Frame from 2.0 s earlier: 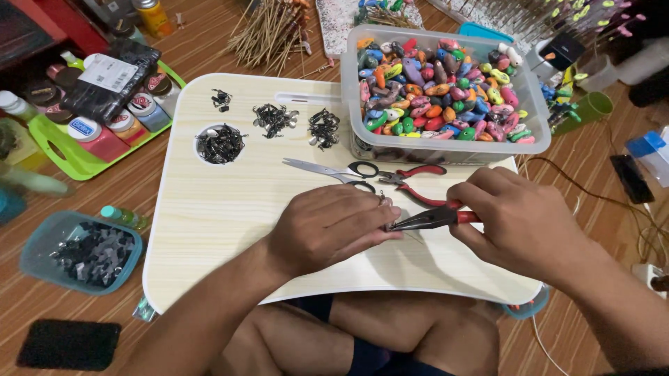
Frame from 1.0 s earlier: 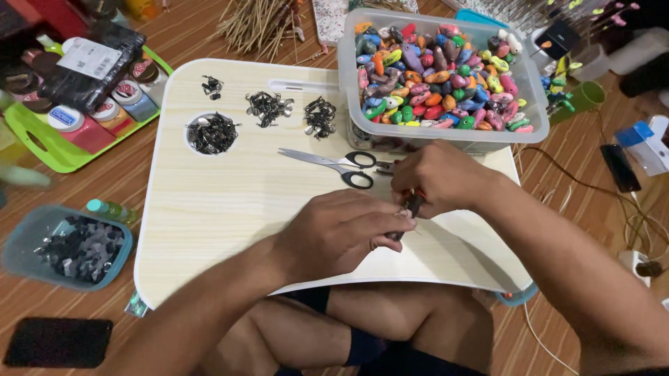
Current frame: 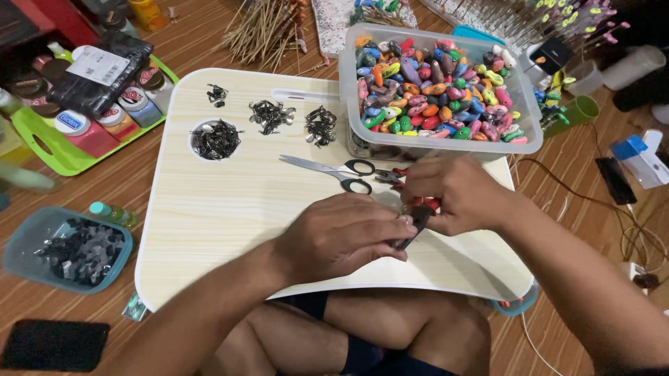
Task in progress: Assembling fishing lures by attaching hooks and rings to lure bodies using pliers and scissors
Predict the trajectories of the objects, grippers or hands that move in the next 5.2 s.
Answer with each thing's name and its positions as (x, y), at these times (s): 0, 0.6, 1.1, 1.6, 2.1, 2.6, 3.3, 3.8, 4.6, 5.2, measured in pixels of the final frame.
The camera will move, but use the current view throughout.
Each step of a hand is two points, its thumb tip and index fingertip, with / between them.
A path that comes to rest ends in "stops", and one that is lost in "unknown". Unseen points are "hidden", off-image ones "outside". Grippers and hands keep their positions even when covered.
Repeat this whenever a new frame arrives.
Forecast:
red-handled long-nose pliers: (421, 214) (417, 201) (433, 201) (430, 212) (432, 208) (426, 201) (389, 174) (388, 168) stops
brown lure with spinner blade: (403, 220) (399, 212) (388, 205) (391, 211) (382, 205) (371, 202) (363, 168) (365, 169) (370, 173) (371, 178)
left hand: (401, 249)/(411, 229) (398, 239)/(406, 217) (389, 226)/(393, 207) (392, 236)/(397, 213) (387, 223)/(389, 205) (381, 214)/(378, 200) (364, 180)/(371, 154) (370, 181)/(375, 157) (369, 180)/(379, 158) (370, 185)/(378, 164)
right hand: (405, 214)/(420, 207) (398, 195)/(421, 189) (443, 197)/(429, 173) (435, 212)/(429, 198) (432, 186)/(449, 189) (444, 186)/(450, 184) (391, 190)/(403, 167) (390, 174)/(396, 162) (380, 185)/(382, 168) (384, 191)/(389, 175)

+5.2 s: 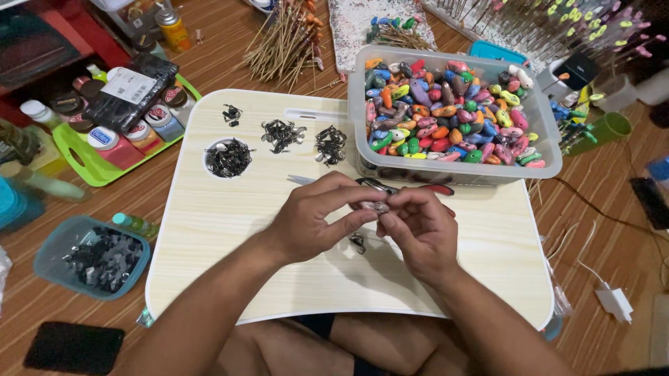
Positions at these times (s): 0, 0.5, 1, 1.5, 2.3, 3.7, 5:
red-handled long-nose pliers: (397, 191) (397, 191) (397, 191) (397, 191) (388, 197) (435, 226) (419, 200)
brown lure with spinner blade: (375, 207) (374, 206) (371, 210) (366, 208) (358, 195) (371, 223) (360, 209)
left hand: (371, 217)/(379, 195) (362, 202)/(370, 185) (362, 206)/(368, 191) (363, 205)/(364, 189) (366, 216)/(364, 178) (378, 240)/(380, 219) (360, 216)/(360, 201)
right hand: (389, 219)/(395, 202) (375, 227)/(393, 213) (369, 230)/(388, 216) (365, 228)/(384, 213) (391, 221)/(396, 198) (464, 232)/(455, 215) (446, 181)/(445, 171)

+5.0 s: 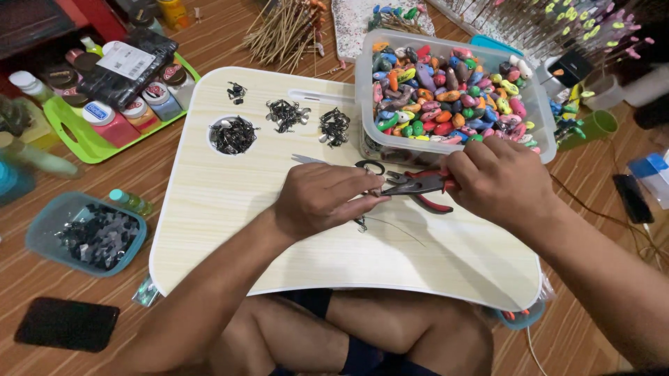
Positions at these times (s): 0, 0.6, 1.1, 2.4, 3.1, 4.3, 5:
red-handled long-nose pliers: (431, 183) (407, 181) stops
brown lure with spinner blade: (374, 188) (379, 180) (383, 182) (398, 191) (398, 194) (389, 193) (334, 192)
left hand: (374, 196)/(375, 180) (384, 193)/(388, 168) (389, 199)/(393, 170) (393, 195)/(404, 173) (394, 200)/(406, 181) (386, 180)/(393, 170) (338, 182)/(343, 179)
right hand: (454, 167)/(454, 156) (420, 202)/(428, 177) (415, 182)/(420, 163) (405, 204)/(408, 185) (405, 207)/(412, 190) (381, 209)/(398, 206) (387, 193)/(399, 187)

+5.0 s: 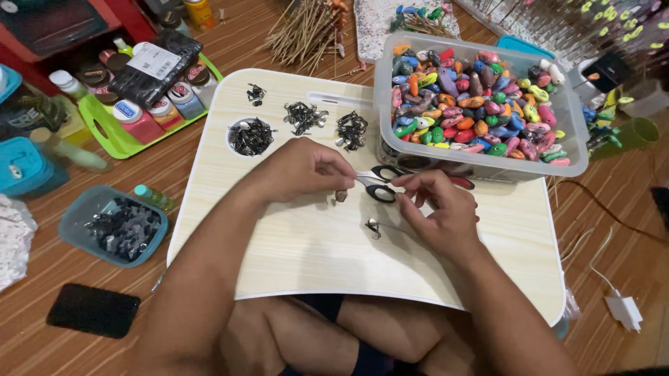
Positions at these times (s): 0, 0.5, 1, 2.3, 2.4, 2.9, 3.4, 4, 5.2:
brown lure with spinner blade: (342, 193) (311, 181) hidden hidden hidden hidden hidden (322, 169) (322, 169)
black-handled scissors: (361, 176) (361, 176) (352, 173) (424, 177) stops
blue lure body: hidden hidden hidden hidden hidden (509, 132) (512, 133) (466, 150) (532, 120)
dark green lure body: hidden hidden hidden hidden hidden hidden (515, 120) (435, 141) (417, 131)
left hand: (346, 183)/(352, 179) (313, 179)/(321, 173) (311, 177)/(309, 167) (339, 161)/(320, 160) (340, 155)/(322, 154) (345, 152)/(331, 148) (364, 159)/(358, 151) (436, 152)/(433, 120) (417, 142)/(419, 121)
right hand: (396, 195)/(409, 190) (388, 208)/(387, 195) (379, 200)/(385, 182) (482, 196)/(484, 187) (508, 163)/(514, 155) (507, 134)/(514, 131) (527, 134)/(531, 120) (481, 147)/(473, 132) (525, 133)/(546, 113)

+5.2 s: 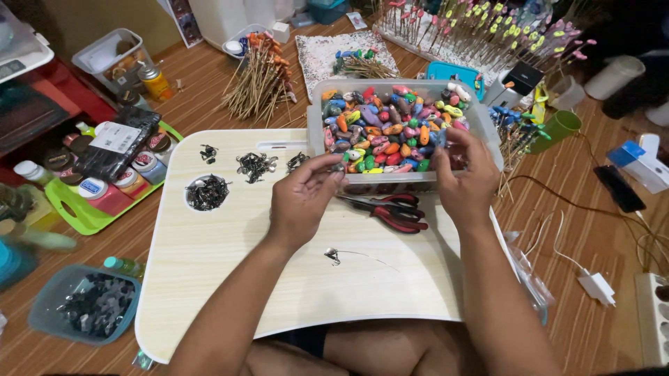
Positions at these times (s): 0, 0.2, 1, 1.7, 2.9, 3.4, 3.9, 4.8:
blue lure body: (440, 139) (445, 142) (441, 148) (441, 153) (438, 140) hidden hidden hidden
dark green lure body: (339, 167) (339, 165) (368, 161) hidden hidden hidden hidden hidden
pink lure body: hidden hidden hidden hidden (344, 168) (323, 175) (311, 167) hidden
left hand: (340, 177)/(340, 158) (342, 173)/(339, 154) (373, 165)/(377, 147) (384, 153)/(385, 144) (336, 173)/(341, 152) (324, 187)/(321, 162) (317, 177)/(310, 156) (372, 158)/(369, 139)
right hand: (438, 150)/(448, 132) (442, 150)/(450, 135) (437, 155)/(440, 140) (434, 156)/(438, 142) (434, 155)/(441, 136) (433, 154)/(439, 138) stops

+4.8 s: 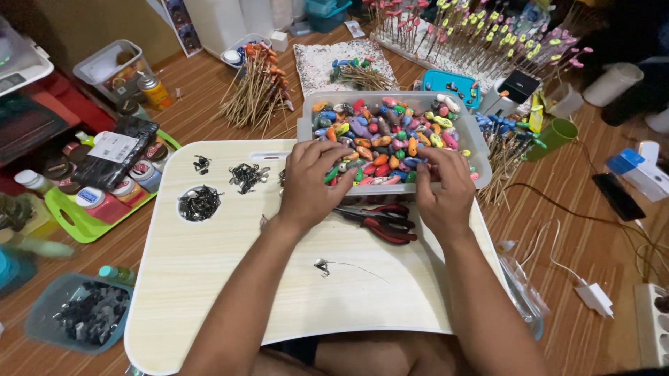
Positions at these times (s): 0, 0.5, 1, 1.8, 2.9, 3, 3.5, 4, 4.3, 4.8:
yellow lure body: hidden hidden hidden hidden hidden hidden hidden (438, 139) (438, 142) (442, 154)
left hand: (355, 171)/(352, 152) (331, 155)/(325, 146) (319, 182)/(324, 168) (333, 188)/(340, 172) (381, 171)/(377, 166) (380, 171)/(377, 165) (372, 172)/(372, 166) (371, 171)/(376, 161) (372, 172)/(376, 164) (371, 173)/(376, 167)
right hand: (421, 163)/(416, 150) (422, 161)/(418, 147) (340, 205)/(338, 179) (395, 169)/(396, 155) (399, 173)/(398, 168) (397, 172)/(397, 168) (389, 172)/(392, 162) (435, 156)/(434, 148) (438, 155)/(442, 150) (444, 161)/(447, 155)

